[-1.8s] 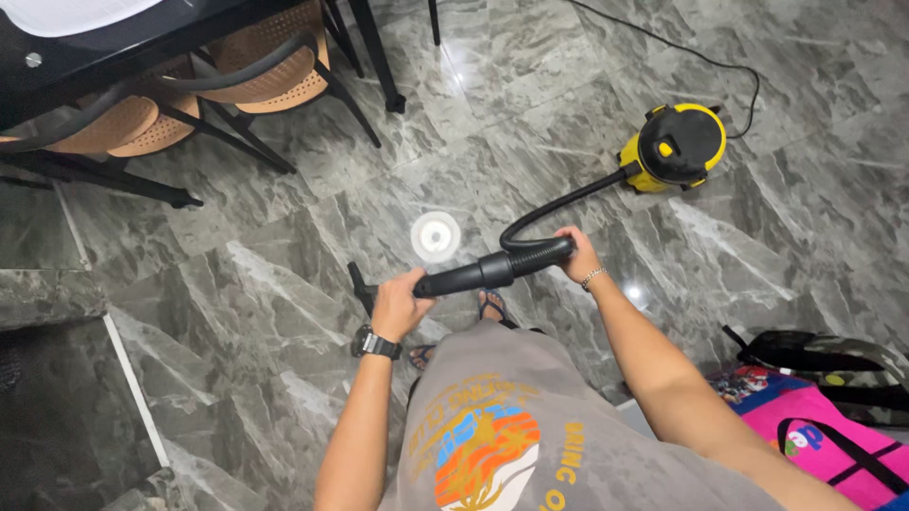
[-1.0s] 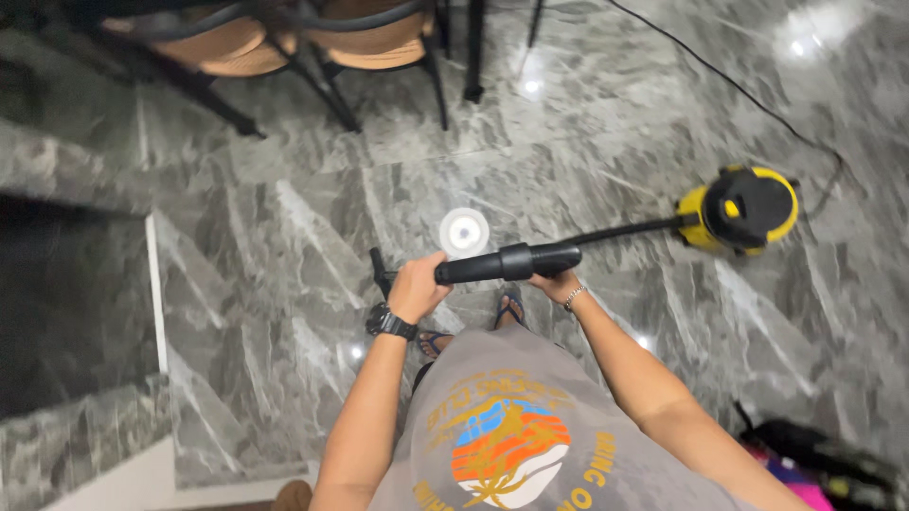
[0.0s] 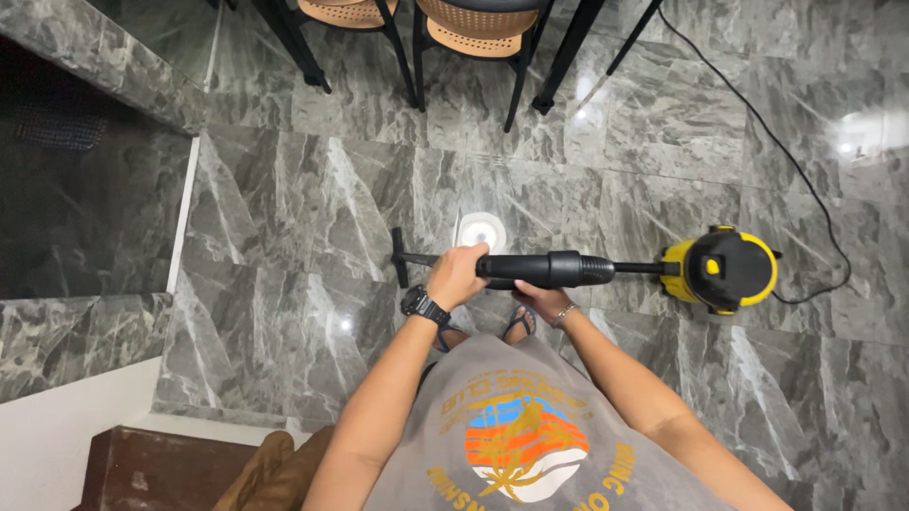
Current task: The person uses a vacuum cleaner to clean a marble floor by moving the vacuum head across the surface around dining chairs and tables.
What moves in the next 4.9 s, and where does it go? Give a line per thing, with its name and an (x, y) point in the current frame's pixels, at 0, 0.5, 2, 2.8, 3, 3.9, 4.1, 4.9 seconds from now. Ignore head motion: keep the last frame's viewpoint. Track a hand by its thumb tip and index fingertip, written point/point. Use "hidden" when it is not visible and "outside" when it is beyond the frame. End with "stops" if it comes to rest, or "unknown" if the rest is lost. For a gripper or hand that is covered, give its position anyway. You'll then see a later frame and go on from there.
black vacuum wand with floor head and hose: (490, 265) (486, 263) (539, 223) (522, 171) (510, 162) (466, 183) (445, 192) (451, 209)
yellow and black vacuum canister: (721, 270) (830, 223) (830, 223) (830, 223) (830, 223) hidden hidden hidden
left hand: (486, 273)/(483, 257) (511, 275)/(520, 257) (617, 259)/(621, 230) (601, 197)/(595, 175) (592, 172)/(581, 154) (543, 173)/(526, 160) (504, 179)/(495, 168) (524, 200)/(506, 187)
right hand: (517, 279)/(514, 276) (634, 256)/(633, 241) (647, 271)/(647, 251) (634, 203)/(633, 186) (616, 189)/(613, 171) (570, 178)/(561, 161) (537, 181)/(532, 168) (550, 189)/(535, 174)

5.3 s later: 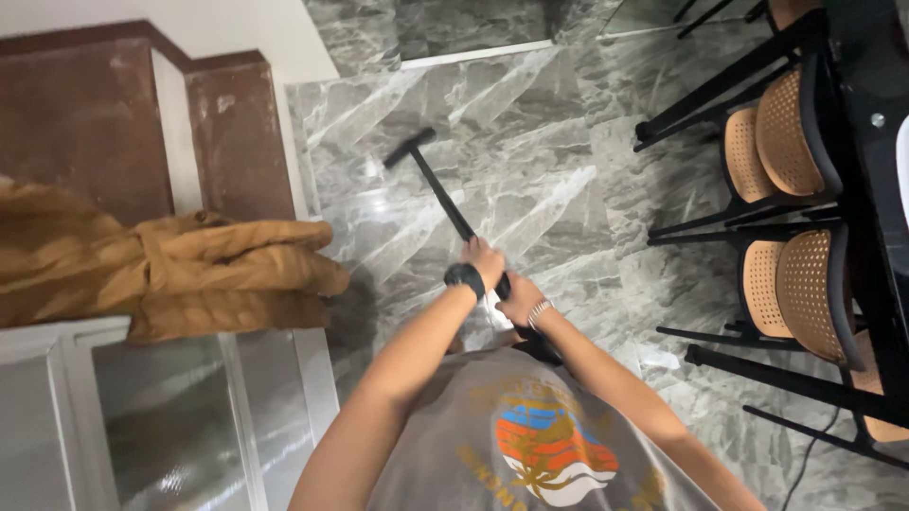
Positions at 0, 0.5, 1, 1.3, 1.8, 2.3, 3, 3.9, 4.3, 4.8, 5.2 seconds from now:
black vacuum wand with floor head and hose: (459, 223) (424, 252) (374, 235) (358, 225) (357, 219) (335, 190) (342, 192) (363, 187) (354, 153) (373, 202) (392, 164)
left hand: (495, 262)/(492, 260) (483, 308)/(488, 287) (431, 266)/(429, 258) (409, 259)/(411, 247) (407, 258)/(409, 233) (371, 243)/(379, 220) (372, 250)/(380, 234) (367, 253)/(386, 248) (359, 212)/(374, 210) (365, 284)/(379, 283) (392, 226)/(395, 229)
right hand: (499, 304)/(503, 280) (509, 337)/(507, 316) (440, 299)/(440, 275) (426, 291)/(431, 273) (426, 283)/(428, 270) (383, 263)/(392, 252) (385, 279)/(395, 263) (373, 290)/(389, 274) (352, 244)/(368, 233) (336, 311)/(363, 301) (372, 257)/(395, 243)

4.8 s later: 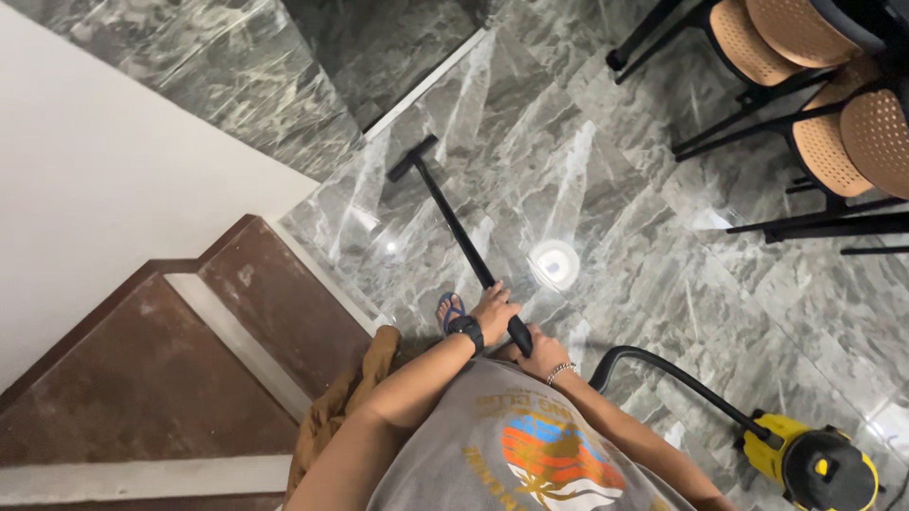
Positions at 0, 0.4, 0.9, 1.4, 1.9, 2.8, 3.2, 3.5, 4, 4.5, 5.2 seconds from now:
black vacuum wand with floor head and hose: (467, 247) (459, 205) (493, 196) (518, 182) (508, 159) (514, 110) (556, 137) (583, 131) (614, 103) (669, 122) (669, 89)
left hand: (510, 316)/(519, 308) (494, 255)/(497, 256) (532, 255)/(543, 233) (552, 251)/(559, 230) (538, 207)/(545, 197) (537, 159)/(548, 145) (595, 191)/(603, 182) (624, 191)/(628, 175) (642, 143)/(651, 135) (722, 162)/(727, 157) (707, 119)/(717, 106)
right hand: (514, 354)/(525, 330) (502, 291)/(512, 267) (549, 282)/(553, 262) (564, 275)/(573, 257) (558, 237)/(565, 221) (563, 184)/(569, 168) (624, 216)/(630, 198) (655, 212)/(662, 193) (683, 163)/(682, 148) (775, 181)/(775, 165) (758, 141)/(755, 129)

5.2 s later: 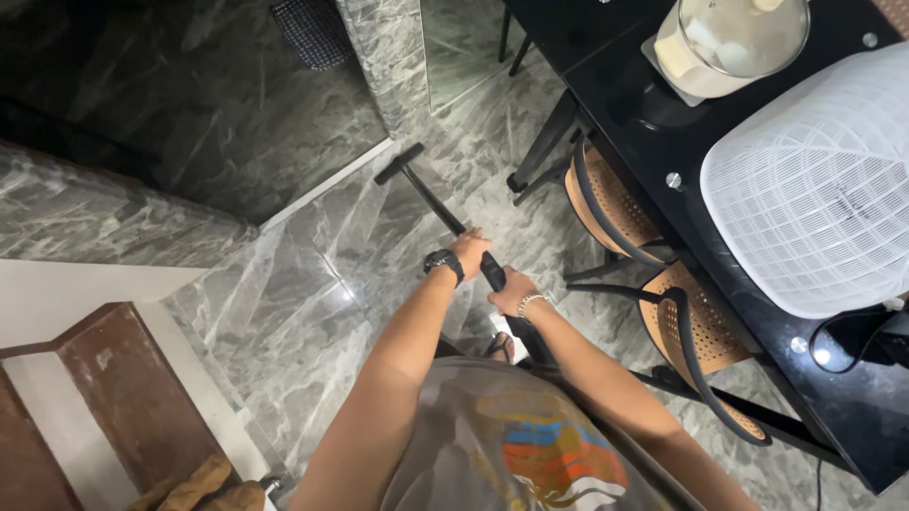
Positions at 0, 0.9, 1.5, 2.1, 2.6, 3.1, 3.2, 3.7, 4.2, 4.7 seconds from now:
black vacuum wand with floor head and hose: (449, 220) (459, 214) (444, 197) (428, 171) (434, 173) (404, 137) (396, 137) (361, 91) (344, 69) (344, 71)
left hand: (480, 258)/(490, 250) (484, 277)/(491, 266) (468, 256)/(476, 251) (439, 233)/(452, 224) (425, 240)/(448, 217) (389, 185)/(411, 166) (372, 173)/(395, 153) (313, 105)/(328, 111) (283, 73)/(294, 91) (280, 111)/(279, 90)
right hand: (493, 298)/(501, 285) (497, 311)/(508, 294) (478, 298)/(491, 277) (446, 266)/(461, 252) (418, 258)/(442, 250) (369, 198)/(384, 203) (359, 189)/(378, 191) (329, 99)/(340, 116) (323, 72)/(370, 80) (316, 92)/(344, 86)

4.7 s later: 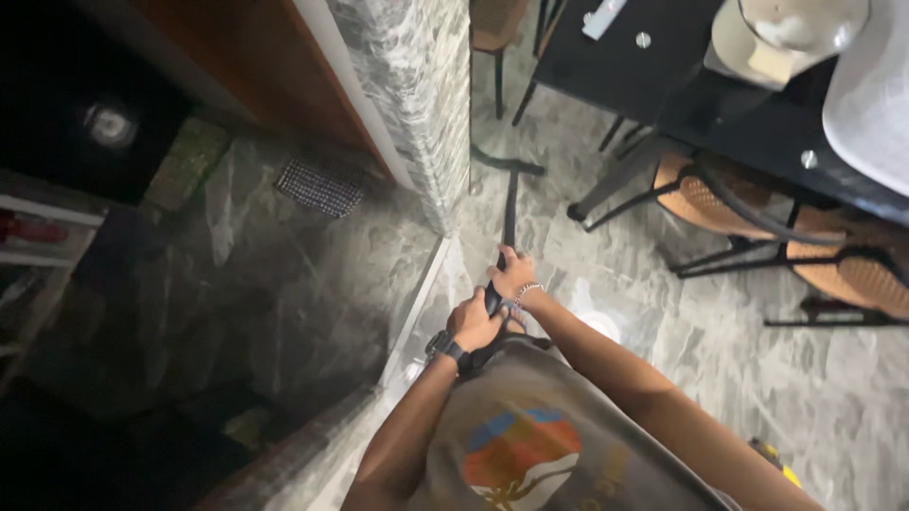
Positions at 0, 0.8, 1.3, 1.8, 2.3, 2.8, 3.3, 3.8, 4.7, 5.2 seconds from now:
black vacuum wand with floor head and hose: (508, 241) (498, 246) (518, 213) (505, 245) (514, 278) (553, 233) (574, 212) (570, 241) (578, 218) (582, 205)
left hand: (506, 315)/(484, 297) (497, 315)/(480, 285) (519, 275)/(505, 251) (508, 318)/(489, 289) (510, 351)/(494, 322) (556, 293)/(537, 270) (581, 258)/(562, 239) (575, 303)/(556, 279) (585, 277)/(564, 253) (586, 261)/(568, 238)
right hand: (493, 272)/(503, 248) (484, 283)/(483, 277) (502, 256)/(508, 256) (492, 291)/(494, 288) (495, 331)/(504, 293) (541, 276)/(556, 247) (566, 239)/(577, 213) (556, 286)/(569, 256) (570, 259)/(580, 232) (573, 241)/(584, 217)

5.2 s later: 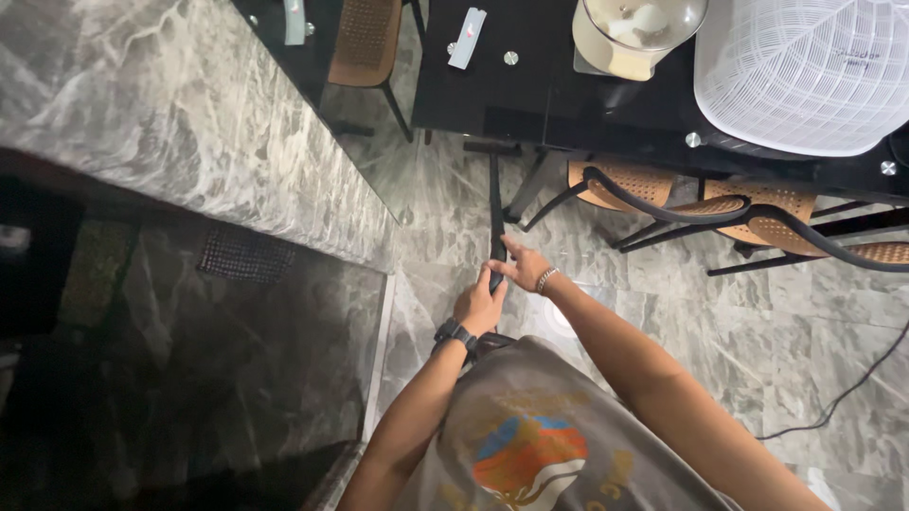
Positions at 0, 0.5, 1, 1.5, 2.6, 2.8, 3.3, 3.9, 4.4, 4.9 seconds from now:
black vacuum wand with floor head and hose: (497, 227) (473, 279) (419, 305) (410, 229) (386, 379) (376, 426) (407, 405) (405, 412) (446, 383) (461, 341)
left hand: (505, 286)/(487, 263) (471, 349)/(456, 325) (423, 374)/(406, 352) (413, 292)/(397, 269) (375, 460)/(365, 434) (358, 510)/(349, 478) (387, 484)/(380, 449) (373, 494)/(371, 454) (410, 455)/(413, 416) (438, 396)/(440, 365)
right hand: (491, 267)/(507, 236) (460, 332)/(479, 294) (405, 360)/(422, 316) (403, 276)/(420, 241) (361, 445)/(384, 391) (346, 492)/(379, 436) (382, 463)/(404, 412) (379, 477)/(396, 427) (409, 438)/(431, 395) (437, 383)/(454, 349)

